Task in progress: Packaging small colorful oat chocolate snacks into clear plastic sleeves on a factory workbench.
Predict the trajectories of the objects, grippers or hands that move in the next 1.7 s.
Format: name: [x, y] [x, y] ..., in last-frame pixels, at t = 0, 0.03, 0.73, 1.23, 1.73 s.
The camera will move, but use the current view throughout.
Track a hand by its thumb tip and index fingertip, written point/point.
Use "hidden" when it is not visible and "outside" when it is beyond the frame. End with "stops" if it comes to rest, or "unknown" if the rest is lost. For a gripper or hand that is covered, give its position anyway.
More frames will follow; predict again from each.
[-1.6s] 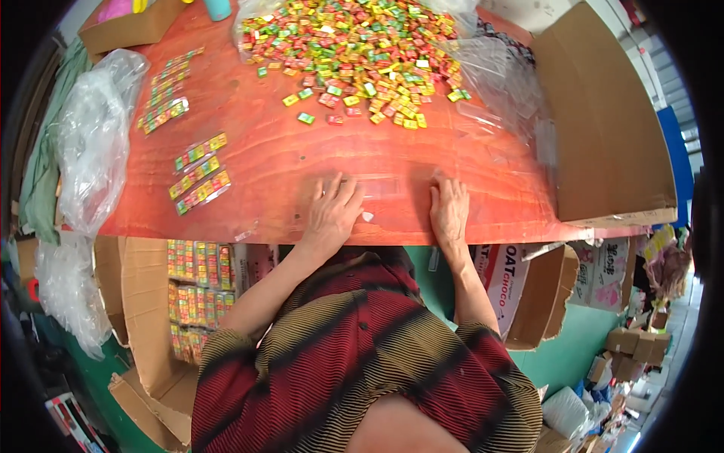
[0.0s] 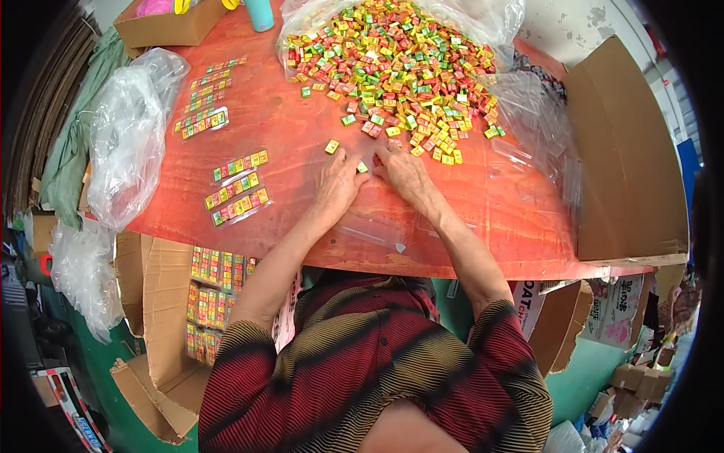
green wrapped snack: [362, 168] [362, 166] [363, 167] [364, 167] [381, 168]
yellow wrapped snack: [331, 146] [331, 146] [327, 164] hidden hidden
red wrapped snack: [378, 161] [379, 162] [357, 163] [350, 170] hidden
left hand: [367, 180]/[360, 159] [364, 175]/[357, 152] [329, 174]/[326, 159] [356, 183]/[353, 157] [387, 181]/[386, 160]
right hand: [382, 171]/[381, 155] [383, 172]/[383, 155] [364, 174]/[361, 155] [368, 180]/[368, 165] [408, 165]/[410, 156]

